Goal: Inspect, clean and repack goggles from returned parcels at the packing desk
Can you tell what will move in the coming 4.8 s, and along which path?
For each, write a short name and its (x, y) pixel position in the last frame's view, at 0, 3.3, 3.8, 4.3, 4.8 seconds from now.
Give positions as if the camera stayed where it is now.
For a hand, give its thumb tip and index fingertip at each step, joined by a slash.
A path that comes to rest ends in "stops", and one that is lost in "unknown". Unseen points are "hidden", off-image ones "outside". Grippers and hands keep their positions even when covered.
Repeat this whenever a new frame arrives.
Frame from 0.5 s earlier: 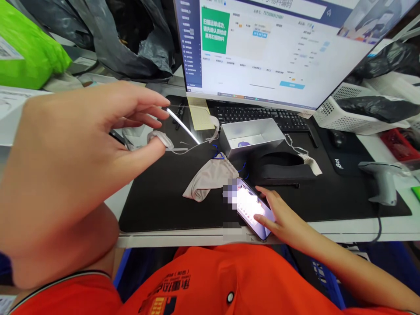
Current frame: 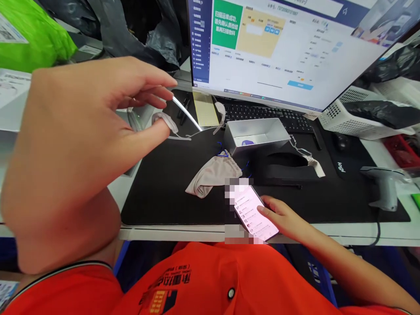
smartphone in clear case: (254, 213) (278, 219) (235, 209) stops
right hand: (255, 208)/(251, 207) (306, 216)/(285, 192) (230, 207)/(231, 190) (220, 213)/(216, 187) (243, 223)/(236, 197)

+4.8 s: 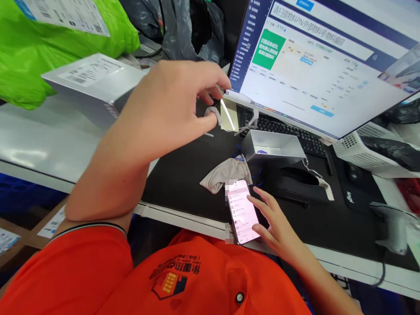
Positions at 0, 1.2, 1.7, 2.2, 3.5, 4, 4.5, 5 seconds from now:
smartphone in clear case: (242, 212) (242, 212) (242, 212) (242, 212) (260, 225) (276, 217) (303, 203) (273, 141)
clear glasses with grey arms: (231, 118) hidden hidden (235, 122) (235, 130) (231, 114) (228, 105) (205, 120)
right hand: (250, 224)/(246, 198) (266, 240)/(260, 233) (274, 235)/(266, 229) (252, 235)/(244, 224) (256, 273)/(256, 203) unknown

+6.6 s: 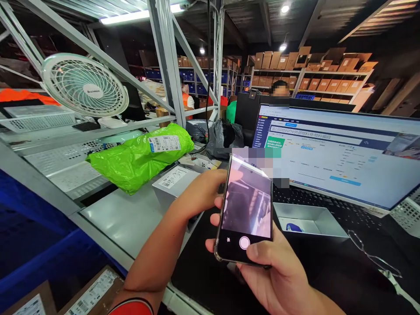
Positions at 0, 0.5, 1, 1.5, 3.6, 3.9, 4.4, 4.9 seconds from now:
left hand: (230, 189)/(238, 192) (232, 189)/(234, 195) (231, 190)/(234, 195) (232, 191)/(233, 196) (230, 197)/(231, 197) (230, 197)/(229, 199) (230, 197)/(227, 199) (231, 197)/(232, 200)
right hand: (246, 251)/(241, 190) (248, 249)/(240, 200) (247, 251)/(241, 203) (248, 253)/(241, 202) (249, 255)/(238, 206) stops

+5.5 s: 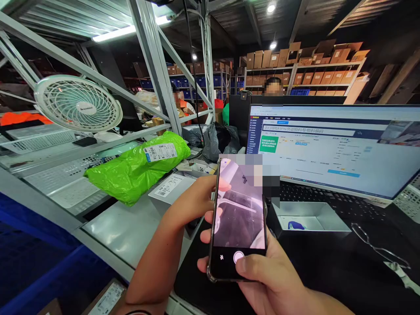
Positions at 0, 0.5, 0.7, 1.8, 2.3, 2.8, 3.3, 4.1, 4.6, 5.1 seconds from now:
smartphone in clear case: (239, 220) (238, 220) (239, 219) (275, 183) (265, 188) (264, 185) (261, 186) (260, 184) (258, 177) (280, 169)
clear glasses with grey arms: hidden hidden hidden (236, 196) (230, 195) (231, 195) (231, 193) (232, 187) (232, 184) (250, 201)
left hand: (224, 201)/(227, 202) (223, 201)/(226, 200) (224, 201)/(232, 198) (223, 193)/(234, 158) (221, 192)/(233, 156) (220, 191)/(234, 156) (219, 189)/(230, 154) (220, 188)/(223, 159) (222, 187)/(227, 166) (233, 195)/(261, 185)
right hand: (233, 262)/(228, 210) (230, 261)/(226, 213) (231, 264)/(227, 214) (280, 192)/(267, 176) (267, 206)/(258, 184) (265, 197)/(257, 180) (264, 200)/(254, 181) (269, 186)/(251, 178) (252, 196)/(253, 169) (277, 174)/(276, 159)

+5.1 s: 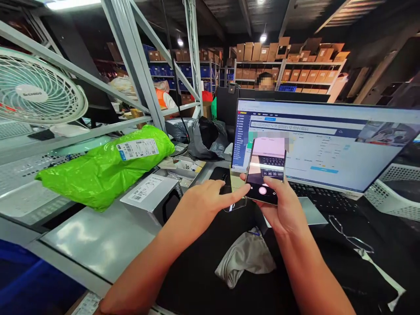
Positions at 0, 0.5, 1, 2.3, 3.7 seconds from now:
smartphone in clear case: (266, 170) (265, 170) (293, 125) (191, 99) (177, 102)
clear glasses with grey arms: (235, 204) (238, 203) (230, 171) hidden hidden
left hand: (218, 197)/(247, 186) (222, 199)/(247, 183) (210, 169)/(220, 150) (184, 138)/(195, 133) (186, 118)/(190, 129)
right hand: (263, 175)/(263, 159) (262, 175)/(265, 158) (308, 113)/(279, 120) (163, 89)/(194, 110) (179, 81)/(184, 111)

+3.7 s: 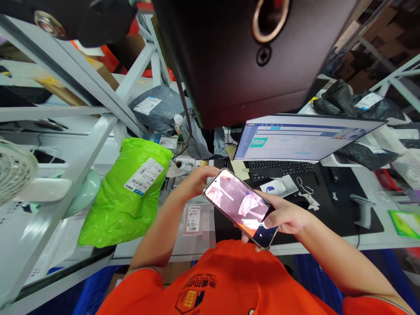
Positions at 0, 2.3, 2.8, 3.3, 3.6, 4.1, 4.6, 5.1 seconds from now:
smartphone in clear case: (241, 208) (241, 207) (241, 207) (241, 208) (241, 207) (249, 200) (268, 198) (268, 196)
left hand: (225, 184)/(227, 185) (220, 183)/(214, 188) (223, 182)/(219, 187) (223, 180)/(223, 184) (223, 179)/(225, 184) (221, 186)/(224, 177) (225, 191)/(245, 174) (224, 192)/(233, 165)
right hand: (266, 229)/(235, 194) (268, 233)/(234, 191) (267, 233)/(234, 194) (267, 235)/(232, 192) (267, 235)/(233, 191) (267, 226)/(246, 187) (275, 218)/(266, 190) (276, 217)/(265, 188)

